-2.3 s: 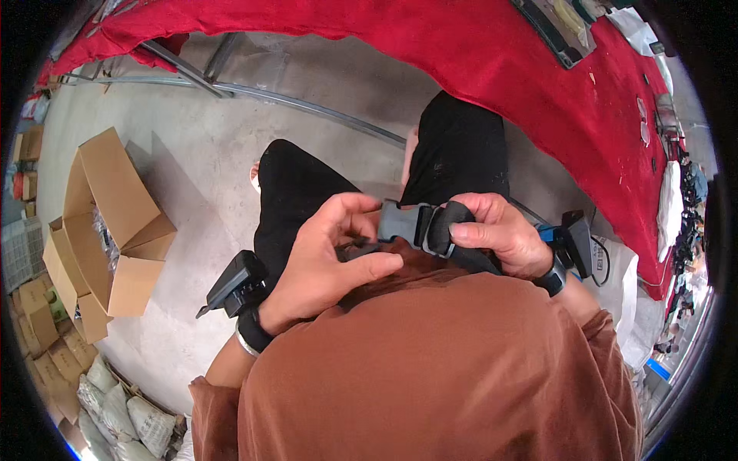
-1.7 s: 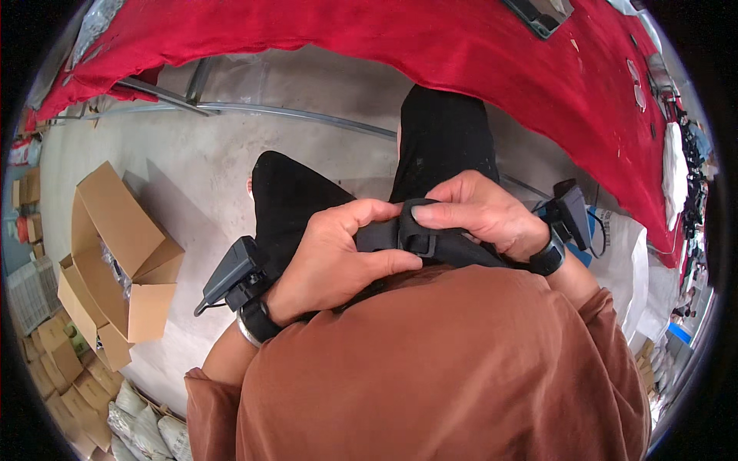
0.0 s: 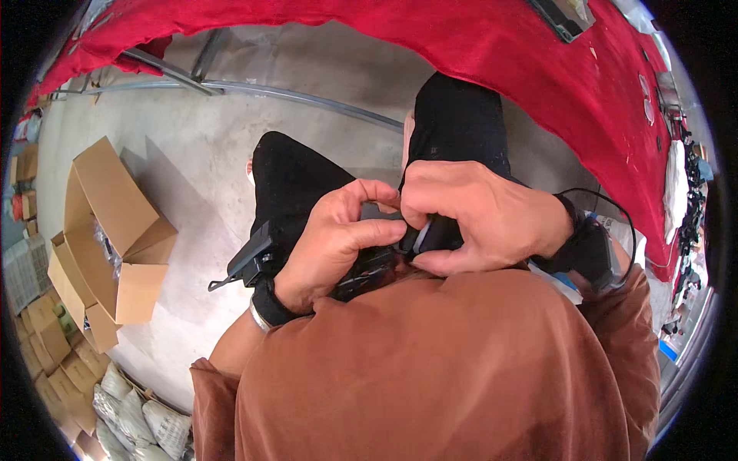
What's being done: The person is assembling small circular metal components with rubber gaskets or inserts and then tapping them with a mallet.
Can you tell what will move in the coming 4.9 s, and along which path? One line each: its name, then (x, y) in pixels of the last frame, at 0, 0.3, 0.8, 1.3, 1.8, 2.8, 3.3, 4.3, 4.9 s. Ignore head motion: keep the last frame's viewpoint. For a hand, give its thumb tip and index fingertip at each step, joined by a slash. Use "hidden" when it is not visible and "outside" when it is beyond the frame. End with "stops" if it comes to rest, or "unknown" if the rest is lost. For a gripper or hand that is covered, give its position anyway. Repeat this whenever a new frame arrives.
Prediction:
left hand: (399, 224)/(398, 199) (383, 213)/(387, 196) (391, 208)/(397, 201) (394, 184)/(410, 188) (380, 188)/(396, 184) (400, 225)/(404, 203) (377, 214)/(379, 199) (398, 214)/(402, 198) (440, 235)/(444, 235)
right hand: (427, 254)/(424, 222) (438, 249)/(440, 212) (460, 198)/(481, 219) (416, 109)/(436, 131) (470, 184)/(488, 194) (440, 252)/(439, 229) (435, 233)/(427, 217) (404, 221)/(430, 230) (456, 187)/(464, 207)

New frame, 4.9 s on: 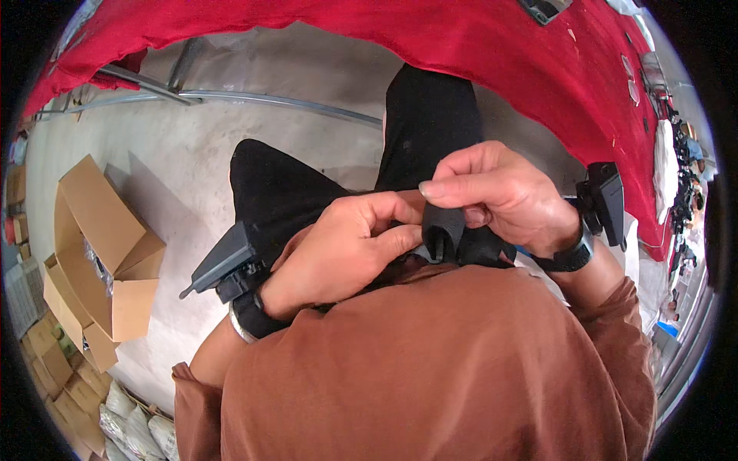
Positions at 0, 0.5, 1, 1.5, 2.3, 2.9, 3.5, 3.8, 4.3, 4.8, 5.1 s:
left hand: (418, 233)/(423, 233) (457, 243)/(455, 204) (432, 249)/(436, 220) (428, 234)/(439, 217) (411, 255)/(411, 244) (418, 280)/(423, 250) (411, 239)/(398, 218) (324, 169)/(350, 189) (347, 192)/(342, 250) (335, 298)/(319, 256) (334, 290)/(316, 257)
right hand: (429, 184)/(440, 203) (398, 183)/(418, 198) (408, 191)/(429, 208) (406, 184)/(426, 203) (469, 264)/(473, 257) (517, 239)/(521, 237) (422, 272)/(423, 237) (411, 285)/(398, 236) (413, 271)/(403, 231) (422, 260)/(410, 218) (420, 235)/(417, 205)

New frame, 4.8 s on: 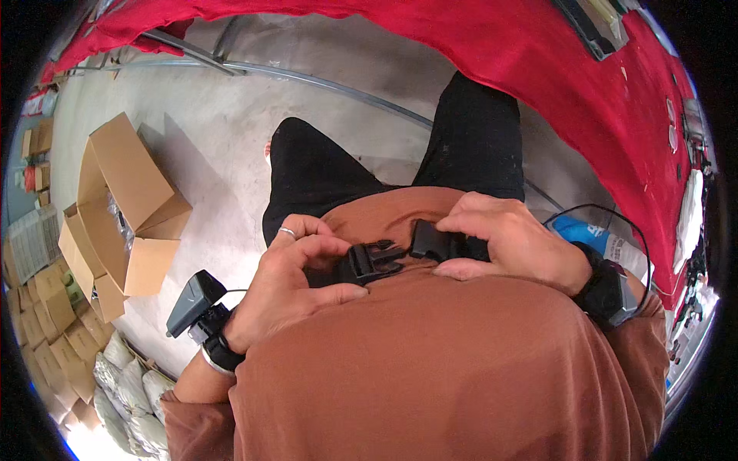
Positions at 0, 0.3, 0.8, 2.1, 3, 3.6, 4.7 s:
left hand: (360, 294)/(351, 251) (361, 286)/(348, 251) (110, 337)/(151, 300) (361, 283)/(350, 245) (357, 291)/(344, 226) (367, 298)/(359, 228) (276, 304)/(274, 297)
right hand: (447, 271)/(443, 229) (450, 248)/(452, 217) (646, 208)/(609, 168) (400, 255)/(398, 250) (409, 282)/(398, 256) (403, 289)/(384, 243) (525, 316)/(524, 315)

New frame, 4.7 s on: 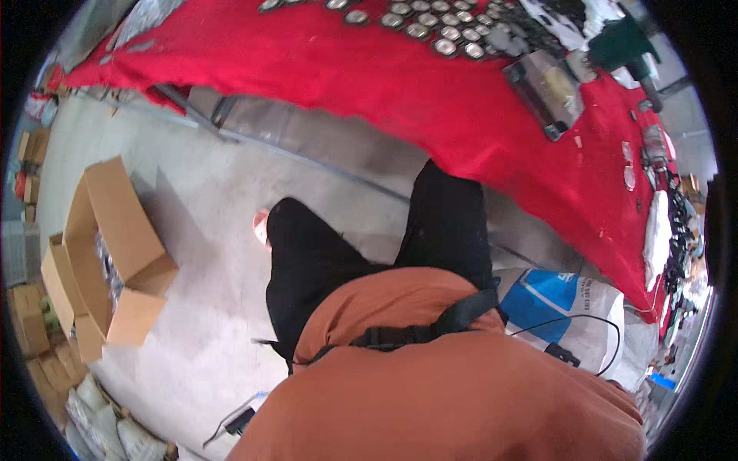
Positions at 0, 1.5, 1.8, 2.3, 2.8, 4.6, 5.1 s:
left hand: (269, 364)/(266, 358) (272, 318)/(275, 305) (249, 313)/(264, 296) unknown
right hand: (509, 367)/(508, 366) (483, 405)/(469, 394) (582, 305)/(572, 303) unknown

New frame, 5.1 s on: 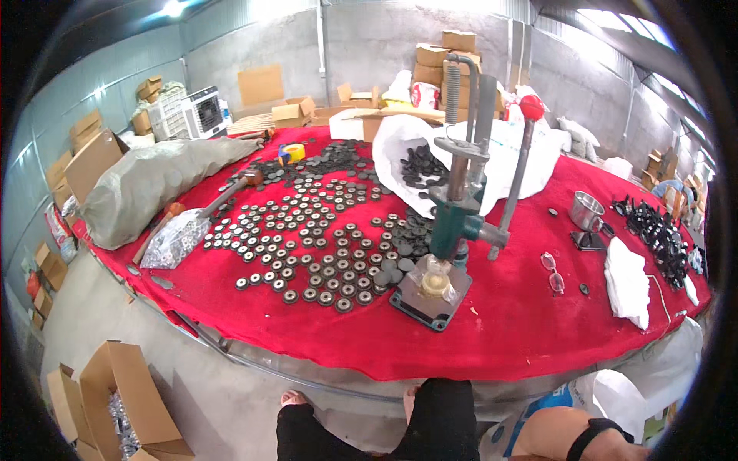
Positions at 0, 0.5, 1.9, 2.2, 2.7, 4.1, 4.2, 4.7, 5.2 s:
clear-lens eyeglasses: (552, 272) (566, 272) (363, 402) (364, 426) (367, 460) outside hidden hidden hidden
left hand: (311, 400)/(306, 399) (144, 344)/(174, 375) (347, 426)/(352, 422) (350, 448)/(353, 445) (345, 458)/(345, 453) outside outside unknown

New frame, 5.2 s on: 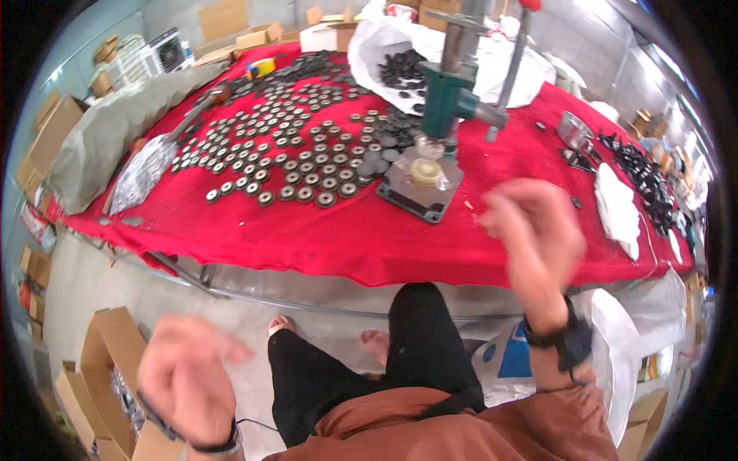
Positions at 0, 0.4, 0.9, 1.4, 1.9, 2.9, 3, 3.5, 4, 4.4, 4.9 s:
green hand press with red-knob lever: (445, 104) (445, 104) (447, 111) (497, 114) (508, 106) stops
small black wheel with metal bearing: hidden hidden hidden hidden hidden hidden hidden (226, 178) (219, 192) (214, 205) (209, 199)
left hand: (183, 370)/(199, 359) (346, 247)/(337, 225) (414, 225)/(393, 185) (468, 217)/(450, 177) (473, 247)/(466, 224) (255, 208)/(224, 185) (256, 199)/(230, 178) (205, 157)/(200, 145) (222, 173)/(225, 153) (212, 190)/(214, 192) (229, 124)/(229, 113)
right hand: (506, 216)/(505, 203) (458, 149)/(475, 146) (443, 143)/(445, 137) (472, 136)/(473, 127) (523, 183)/(522, 181) (430, 265)/(428, 236) (436, 269)/(427, 237) (440, 275)/(428, 241) (439, 276)/(426, 239) (435, 276)/(423, 239) (436, 280)/(424, 245)

